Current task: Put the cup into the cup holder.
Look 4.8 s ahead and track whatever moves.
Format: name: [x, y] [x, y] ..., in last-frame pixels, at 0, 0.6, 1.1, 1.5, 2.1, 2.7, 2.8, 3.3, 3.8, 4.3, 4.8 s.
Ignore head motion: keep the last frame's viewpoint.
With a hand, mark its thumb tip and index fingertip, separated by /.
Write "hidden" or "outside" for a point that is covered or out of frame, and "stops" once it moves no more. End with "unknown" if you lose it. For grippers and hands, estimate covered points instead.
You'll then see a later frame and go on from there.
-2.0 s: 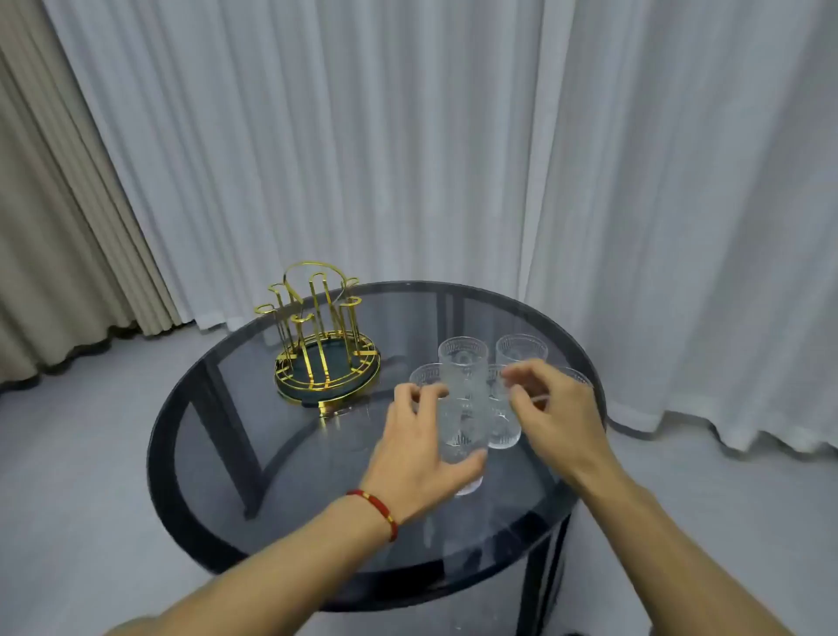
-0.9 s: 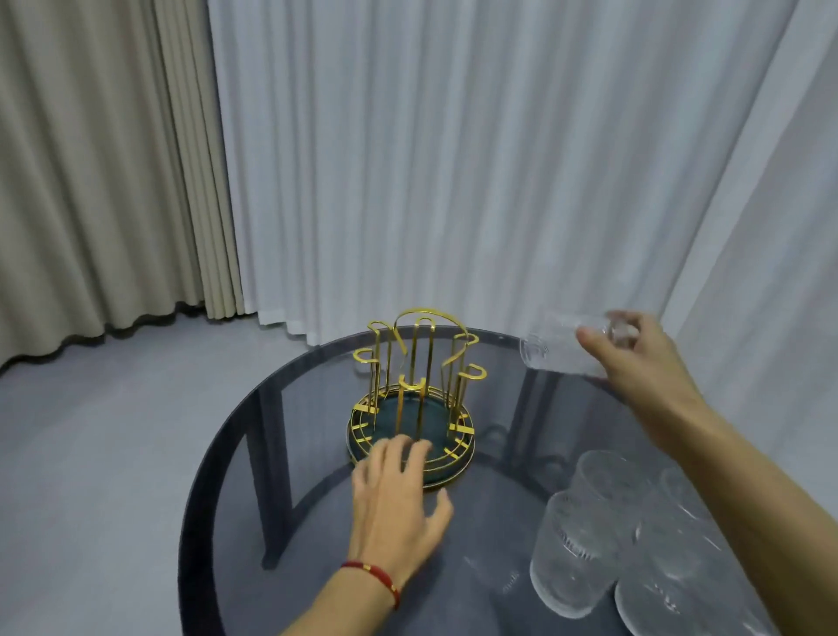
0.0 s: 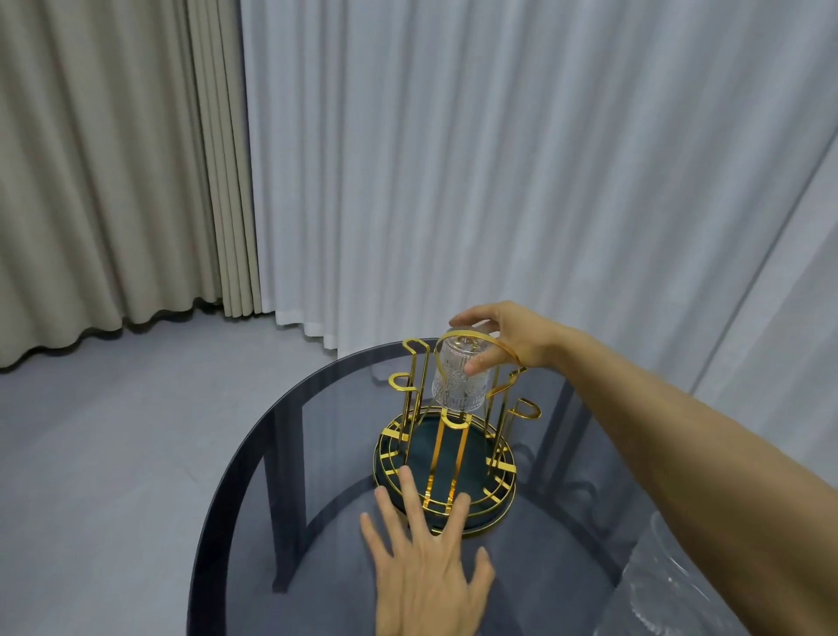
clear ribbed glass cup: [651, 612] [651, 612] outside [599, 600] [635, 372] [418, 325] [413, 341] [412, 374] stops
left hand: [493, 588]/[465, 534] [484, 552]/[464, 490] outside/[665, 555] [663, 606]/[568, 495] [473, 561]/[450, 499] [467, 558]/[452, 494] [466, 559]/[450, 495] [464, 561]/[451, 498] [502, 569]/[503, 548] outside/[776, 621] outside/[721, 577]
right hand: [463, 370]/[454, 323] [557, 371]/[541, 344] outside outside/[680, 585] [668, 357]/[688, 325] [411, 309]/[423, 275] [405, 330]/[414, 294] [408, 377]/[402, 329] [530, 447]/[518, 398] outside outside

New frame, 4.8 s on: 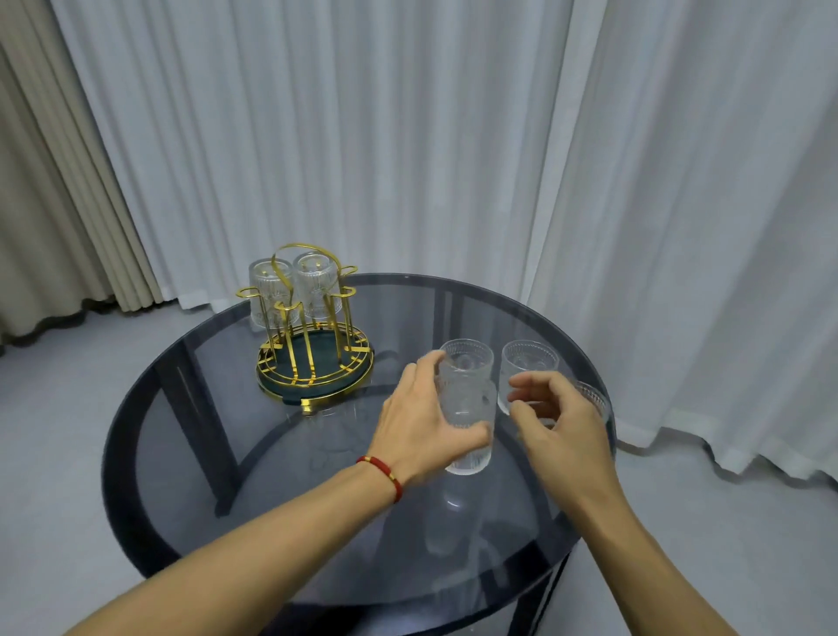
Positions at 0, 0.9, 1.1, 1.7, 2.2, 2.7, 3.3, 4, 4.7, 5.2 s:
clear ribbed glass cup: [467, 426] [389, 246] [369, 252] [352, 292] stops
clear ribbed glass cup: [588, 409] [588, 409] [588, 409] [588, 409] [588, 409] [563, 426] [491, 440] [377, 343] [250, 298] [252, 321]
left hand: [487, 424]/[447, 350] [347, 400]/[336, 382] [345, 400]/[334, 384] [342, 402]/[332, 377] [349, 405]/[350, 374] [448, 450]/[448, 405] [507, 462]/[475, 389] [308, 371]/[310, 361] [300, 414]/[298, 377] [295, 416]/[296, 378]
right hand: [512, 404]/[508, 385] [385, 239]/[407, 209] [363, 249]/[373, 213] [350, 295]/[345, 257] [406, 311]/[394, 284] [530, 422]/[602, 384] [473, 477]/[485, 394] [385, 337]/[400, 304] [235, 293]/[250, 255] [236, 303]/[251, 279]

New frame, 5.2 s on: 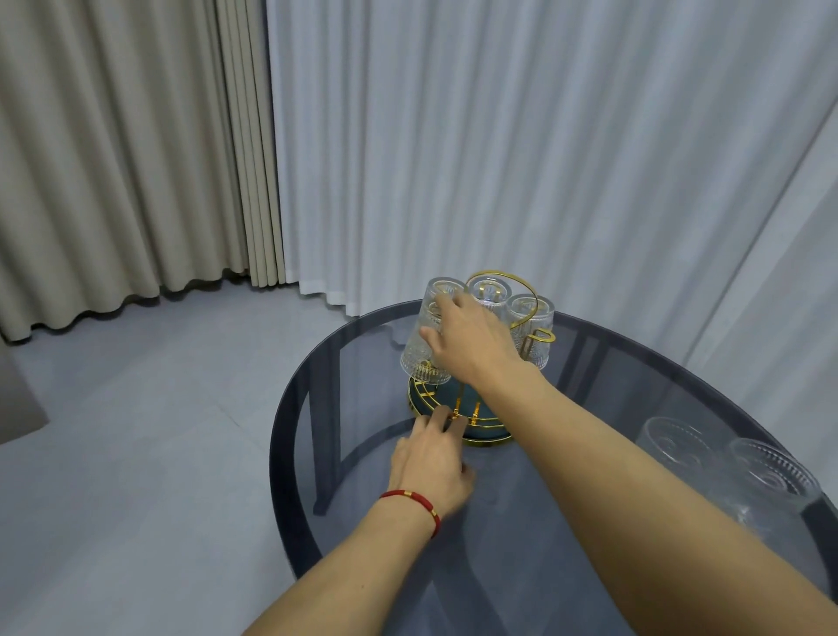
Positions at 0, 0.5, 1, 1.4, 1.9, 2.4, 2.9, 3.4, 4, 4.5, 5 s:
clear ribbed glass cup: [763, 485] [763, 485] [747, 492] [835, 488] [630, 461] [588, 329] [532, 363] stops
clear ribbed glass cup: [673, 452] [673, 452] [673, 452] [673, 452] [673, 452] [673, 452] [673, 452] [673, 452] [669, 470] [611, 481] [585, 429]
left hand: [461, 460]/[462, 415] [577, 488]/[581, 446] [658, 528]/[674, 472] [709, 529]/[698, 471] [654, 464]/[604, 408] [507, 444]/[509, 414] [493, 447]/[498, 418] [510, 451]/[515, 426] [599, 493]/[604, 456] [621, 468]/[575, 421] [474, 440]/[470, 403]
right hand: [426, 324]/[439, 300] [608, 411]/[599, 386] [715, 511]/[793, 488] [798, 505]/outside [686, 475]/[636, 447] [590, 318]/[619, 284] [513, 351]/[540, 314] [591, 395]/[602, 351] [638, 490]/[679, 456] [619, 503]/[613, 449] [586, 439]/[608, 380]

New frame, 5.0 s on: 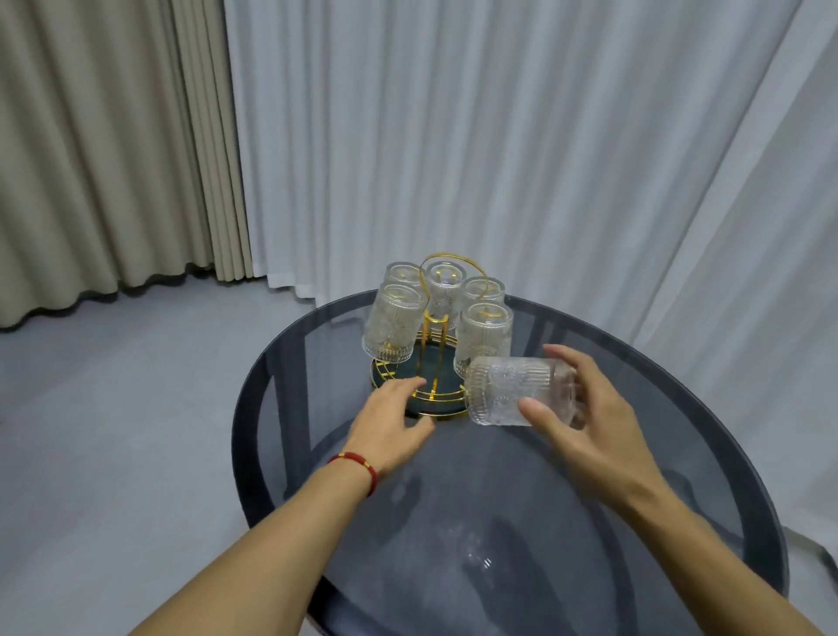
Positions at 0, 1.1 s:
clear ribbed glass cup: [521, 391] [427, 349]
left hand: [428, 411]/[426, 378] [406, 422]/[418, 391]
right hand: [522, 400]/[542, 347] [417, 321]/[421, 295]

